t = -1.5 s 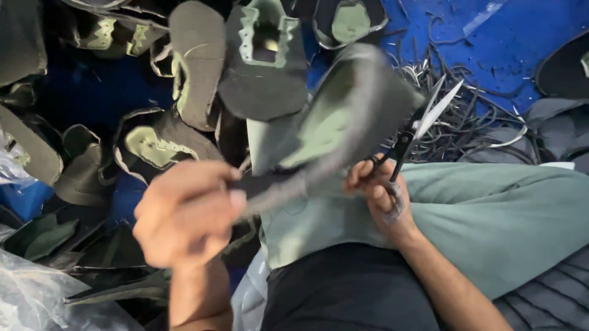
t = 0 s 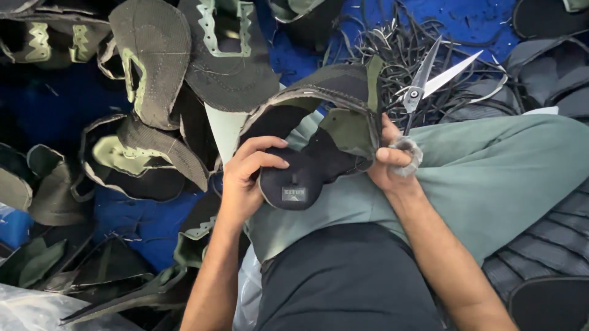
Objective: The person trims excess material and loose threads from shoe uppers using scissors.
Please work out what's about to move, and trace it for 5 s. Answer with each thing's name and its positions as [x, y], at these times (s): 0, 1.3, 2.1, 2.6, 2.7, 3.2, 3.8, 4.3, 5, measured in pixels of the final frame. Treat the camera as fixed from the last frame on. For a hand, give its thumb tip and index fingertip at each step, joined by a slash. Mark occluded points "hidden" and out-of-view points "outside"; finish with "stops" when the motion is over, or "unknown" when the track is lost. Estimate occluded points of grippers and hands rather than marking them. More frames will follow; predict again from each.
black-handled scissors: [413, 96] hidden hidden [347, 127] [300, 152] [213, 97] [210, 165] [330, 81] [296, 154]
dark shoe upper with green lining: [230, 48] [230, 48] [246, 28] outside [16, 27] [65, 62] [20, 89] [195, 96] [237, 104]
right hand: [384, 155]/[360, 105] [381, 121]/[365, 133] [381, 121]/[366, 136] [354, 168]/[334, 177] [348, 184]/[307, 207] [244, 147]/[236, 167] [238, 202]/[231, 217] [320, 127]/[317, 143] [311, 195]/[318, 202]

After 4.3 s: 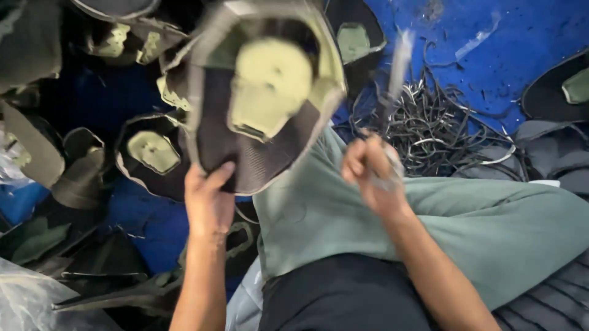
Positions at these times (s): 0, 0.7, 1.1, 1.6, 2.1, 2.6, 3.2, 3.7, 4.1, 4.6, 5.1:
black-handled scissors: [387, 110] [332, 170] [337, 174] [313, 177] [305, 167] [335, 192] [376, 143] [362, 188] [331, 193] [318, 183] [312, 175]
dark shoe upper with green lining: [265, 97] [300, 112] [301, 107] [300, 109] [300, 110] [297, 99] [282, 91] [310, 117] stops
left hand: [227, 167]/[220, 143] [277, 158]/[289, 135] [287, 143]/[288, 138] [264, 131]/[262, 133] [219, 132]/[207, 125] [248, 131]/[237, 120] [226, 146]/[209, 140] [288, 188]/[277, 168] [287, 146]/[283, 142] [264, 136]/[264, 121] [266, 132]/[264, 130]
right hand: [369, 149]/[359, 163] [341, 211]/[342, 220] [353, 217]/[347, 226] [344, 204]/[341, 223] [328, 195]/[331, 211] [350, 236]/[345, 245] [384, 171]/[368, 189] [393, 229]/[361, 220] [375, 222]/[353, 237] [348, 215]/[344, 228] [350, 201]/[336, 216]

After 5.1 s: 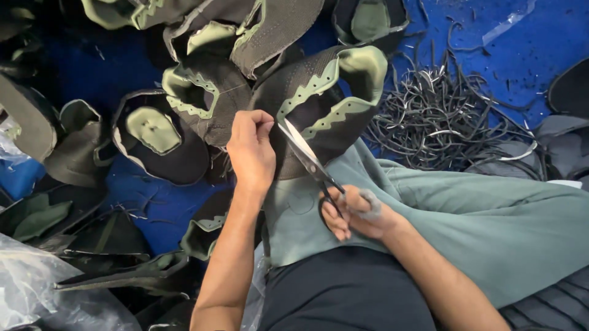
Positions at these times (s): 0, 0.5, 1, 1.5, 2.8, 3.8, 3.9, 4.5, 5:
black-handled scissors: [314, 169] [334, 126] [466, 165] hidden [243, 135] [345, 193] [343, 195] [332, 187] [324, 182]
dark shoe upper with green lining: [315, 109] [309, 112] [395, 136] hidden hidden hidden hidden hidden hidden
dark shoe upper with green lining: [206, 101] [206, 101] [206, 101] [206, 101] [227, 42] [315, 118] [312, 118] [316, 119] [320, 120]
left hand: [267, 122]/[264, 120] [262, 134]/[232, 112] [362, 225]/[380, 217] [244, 146]/[213, 120] [157, 115]/[168, 117] [290, 170]/[270, 145] [299, 171]/[283, 150] [276, 150]/[273, 147] [274, 139]/[270, 136]
right hand: [353, 198]/[337, 212] [355, 173]/[336, 184] [417, 191]/[409, 175] [517, 173]/[519, 184] [293, 132]/[241, 186] [385, 238]/[358, 239] [387, 236]/[360, 241] [360, 219]/[358, 228] [375, 211]/[348, 224]

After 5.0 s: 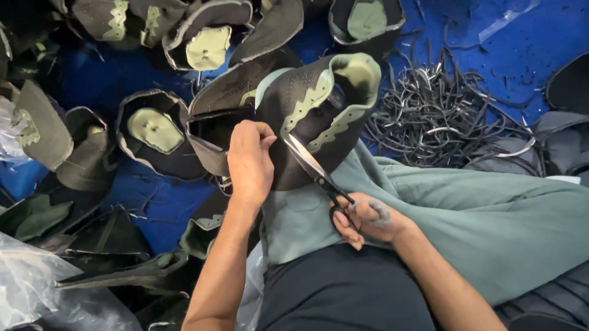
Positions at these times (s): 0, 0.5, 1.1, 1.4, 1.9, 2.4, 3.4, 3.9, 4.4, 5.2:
black-handled scissors: [322, 180] [340, 154] [377, 146] [380, 146] [373, 139] [403, 99] [419, 77] [423, 66] [426, 74] [427, 67]
dark shoe upper with green lining: [318, 118] [310, 123] [307, 117] [306, 117] [313, 114] [307, 99] [316, 105] [316, 106] [314, 107] [306, 108]
left hand: [272, 137]/[268, 134] [263, 141]/[247, 126] [258, 132]/[248, 122] [263, 127]/[239, 90] [268, 127]/[266, 96] [270, 100]/[268, 75] [272, 115]/[280, 95] [347, 147]/[319, 73] [351, 140]/[327, 64] [376, 134]/[368, 61]
right hand: [373, 208]/[347, 221] [356, 186]/[342, 195] [367, 181]/[358, 195] [367, 179]/[359, 193] [388, 176]/[365, 191] [386, 114]/[379, 125] [378, 95]/[383, 92] [370, 108]/[385, 96] [380, 97]/[386, 102] [375, 95]/[382, 100]

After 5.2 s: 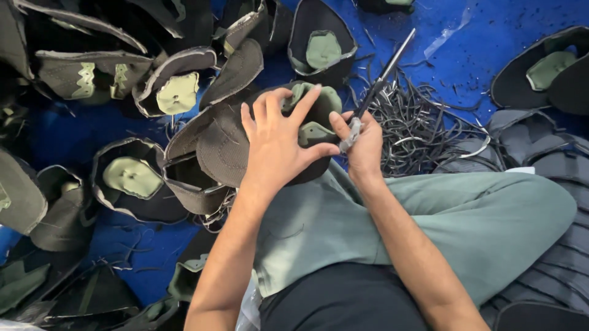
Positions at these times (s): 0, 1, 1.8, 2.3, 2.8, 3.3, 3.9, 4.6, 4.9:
black-handled scissors: [377, 85] [384, 90] [376, 115] [340, 186] [310, 195] [310, 202] [287, 184] [281, 178] [280, 183]
dark shoe upper with green lining: [271, 136] [269, 136] [275, 131] [275, 130] [280, 128] [277, 131] [283, 130] [276, 136] [275, 135]
left hand: [339, 153]/[319, 88] [197, 144]/[189, 140] [267, 203]/[259, 187] [265, 170]/[261, 161] [253, 154]/[248, 155] [253, 147]/[245, 137] [232, 149]/[234, 155] [232, 125]/[206, 102] [233, 104]/[226, 105]
right hand: [336, 115]/[343, 119] [338, 119]/[347, 118] [327, 162]/[339, 147] [353, 231]/[349, 230] [343, 216]/[341, 235] [348, 229]/[339, 245] [319, 209]/[319, 226] [303, 214]/[304, 228] [303, 219]/[306, 229]

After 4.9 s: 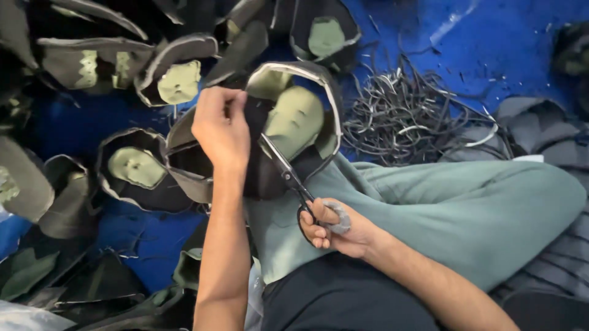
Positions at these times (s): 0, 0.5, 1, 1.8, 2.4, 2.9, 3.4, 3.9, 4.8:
black-handled scissors: [288, 176] [275, 152] [324, 176] [312, 181] [357, 119] [350, 162] [373, 134] [381, 120] [377, 118]
dark shoe upper with green lining: [285, 127] [288, 130] [289, 130] [294, 128] [292, 134] [275, 146] [252, 137] [283, 158] [295, 155]
left hand: [244, 95]/[238, 96] [224, 104]/[222, 110] [262, 125]/[259, 121] [285, 146]/[278, 145] [254, 145]/[250, 142] [233, 150]/[221, 137] [273, 195]/[275, 189] [285, 193]/[267, 166] [253, 171]/[230, 146]
right hand: [311, 211]/[313, 222] [312, 165]/[295, 201] [355, 215]/[340, 229] [346, 220]/[340, 228] [323, 156]/[334, 142] [336, 195]/[358, 175] [352, 179]/[346, 169] [341, 158]/[351, 149] [350, 151]/[355, 146]

